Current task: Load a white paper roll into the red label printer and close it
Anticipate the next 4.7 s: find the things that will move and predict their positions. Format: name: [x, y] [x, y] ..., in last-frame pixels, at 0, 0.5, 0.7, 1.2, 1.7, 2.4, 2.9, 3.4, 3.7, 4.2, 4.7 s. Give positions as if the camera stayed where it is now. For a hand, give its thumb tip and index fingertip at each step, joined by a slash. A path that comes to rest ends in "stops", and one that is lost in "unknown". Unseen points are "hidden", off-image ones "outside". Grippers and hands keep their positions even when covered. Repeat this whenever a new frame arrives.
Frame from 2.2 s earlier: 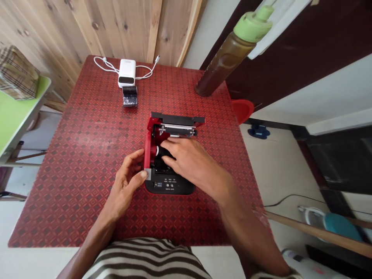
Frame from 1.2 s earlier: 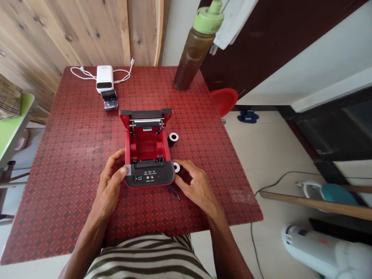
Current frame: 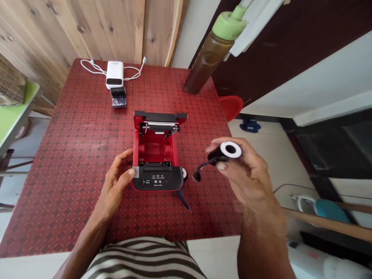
black-wrapped white paper roll: [227, 152] [155, 154] [153, 150] [152, 152] stops
left hand: [133, 167]/[135, 151] [136, 166]/[137, 152] [136, 166]/[137, 152] [136, 166]/[137, 152] [136, 166]/[137, 152] [134, 164]/[135, 151] [132, 113]/[141, 120] [143, 156]/[137, 140] [143, 156]/[139, 140] [137, 160]/[136, 144] [137, 166]/[135, 150]
right hand: [210, 161]/[212, 145] [161, 156]/[151, 153] [160, 153]/[151, 152] [158, 149]/[153, 154] [164, 156]/[147, 159] [160, 163]/[156, 170] [171, 173]/[160, 171] [168, 174]/[162, 167] [170, 172]/[165, 159] [178, 178]/[176, 163] [176, 184]/[183, 165]

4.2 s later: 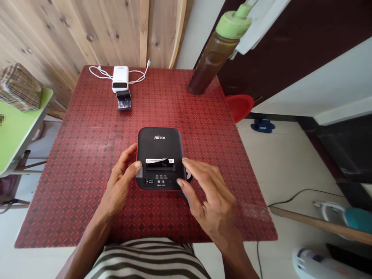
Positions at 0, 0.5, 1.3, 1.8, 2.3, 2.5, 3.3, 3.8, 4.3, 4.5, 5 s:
black-wrapped white paper roll: [188, 175] [188, 175] [188, 175] [188, 175] [188, 175] [188, 175] [188, 175] [188, 175] [214, 170] [186, 157] [154, 152]
black-wrapped white paper roll: [158, 153] [158, 153] [158, 153] [154, 152] [154, 150] [186, 142] [186, 149] stops
left hand: [140, 160]/[140, 145] [141, 166]/[139, 151] [141, 167]/[139, 150] [135, 167]/[138, 149] [137, 166]/[138, 151] [137, 166]/[138, 151] [135, 166]/[137, 150] [135, 166]/[137, 150] [136, 166]/[137, 151] stops
right hand: [180, 178]/[178, 163] [179, 184]/[185, 166] [189, 170]/[185, 160] [155, 149]/[151, 153] [158, 151]/[154, 151] [183, 146]/[182, 140] [180, 153]/[181, 146] [189, 178]/[184, 170] [204, 173]/[199, 166] [186, 165]/[180, 154] [161, 153]/[154, 154]

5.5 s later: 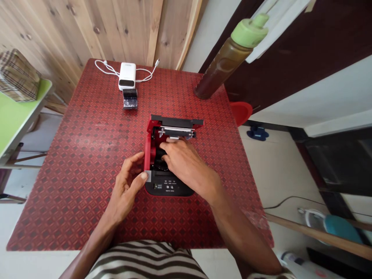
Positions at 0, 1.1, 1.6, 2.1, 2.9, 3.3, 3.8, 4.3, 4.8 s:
left hand: [148, 170]/[146, 153] [150, 119]/[156, 122] [156, 160]/[146, 140] [156, 160]/[149, 141] [148, 170]/[145, 150] [149, 169]/[145, 150] [150, 169]/[148, 150] [145, 168]/[146, 149] [143, 167]/[145, 150]
right hand: [170, 152]/[161, 156] [174, 173]/[170, 179] [174, 177]/[172, 183] [169, 180]/[174, 163] [180, 195]/[195, 174] [182, 196]/[193, 174] [183, 195]/[194, 174] [164, 158]/[160, 160] [164, 145]/[155, 144]

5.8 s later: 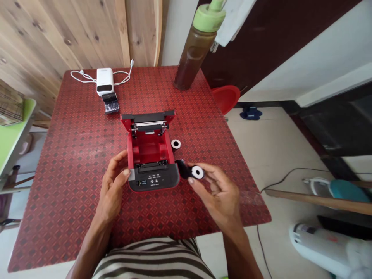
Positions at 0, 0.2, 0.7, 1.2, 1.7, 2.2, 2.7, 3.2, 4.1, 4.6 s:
black-wrapped white paper roll: [195, 172] [183, 176] stops
black-wrapped white paper roll: [176, 145] [176, 145] [176, 145] [179, 143] [181, 168] [148, 152] stops
left hand: [127, 167]/[129, 152] [128, 167]/[129, 152] [128, 167]/[129, 152] [127, 167]/[129, 152] [128, 168]/[129, 153] [130, 168]/[130, 153] [130, 168]/[130, 153] [130, 168]/[131, 154] [128, 141]/[131, 144] [136, 159]/[130, 144]
right hand: [190, 176]/[192, 166] [181, 181]/[179, 170] [191, 177]/[189, 163] [176, 147]/[175, 142] [189, 180]/[176, 161] [155, 152]/[147, 153] [153, 148]/[147, 150] [160, 152]/[138, 150] [161, 175]/[147, 176] [160, 170]/[157, 154]

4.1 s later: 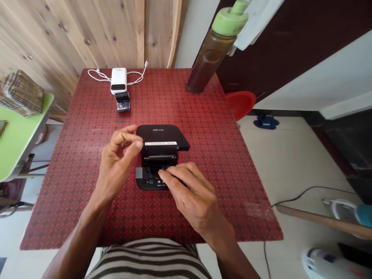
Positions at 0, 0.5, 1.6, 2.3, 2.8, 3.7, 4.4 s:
left hand: [140, 139]/[141, 143] [144, 157]/[139, 142] [140, 168]/[138, 149] stops
right hand: [168, 176]/[155, 175] [169, 171]/[167, 155] [178, 186]/[187, 169] [176, 186]/[191, 166] [181, 165]/[173, 159] [155, 147]/[150, 146] [155, 150]/[148, 144]

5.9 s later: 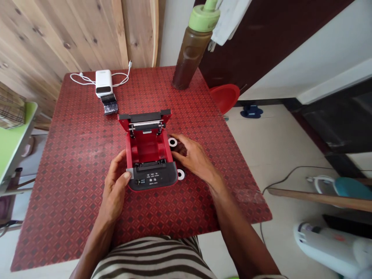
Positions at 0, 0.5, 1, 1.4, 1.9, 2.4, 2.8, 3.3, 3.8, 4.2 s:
black-wrapped white paper roll: [180, 175] [180, 175] [182, 174] [202, 180] [147, 153] [152, 149] [148, 150] [147, 152] stops
left hand: [128, 169]/[128, 151] [128, 170]/[127, 151] [128, 170]/[127, 151] [129, 171]/[127, 152] [131, 170]/[128, 152] [140, 167]/[140, 168] [140, 158]/[139, 158] [133, 158]/[135, 150] [134, 158]/[138, 157] [134, 154]/[139, 154]
right hand: [170, 151]/[167, 138] [187, 170]/[182, 163] [178, 178]/[178, 173] [193, 191]/[190, 176] [149, 158]/[143, 154] [155, 154]/[149, 148] [152, 152]/[148, 150] [152, 152]/[148, 152] [151, 148]/[146, 150] [151, 149]/[143, 152]

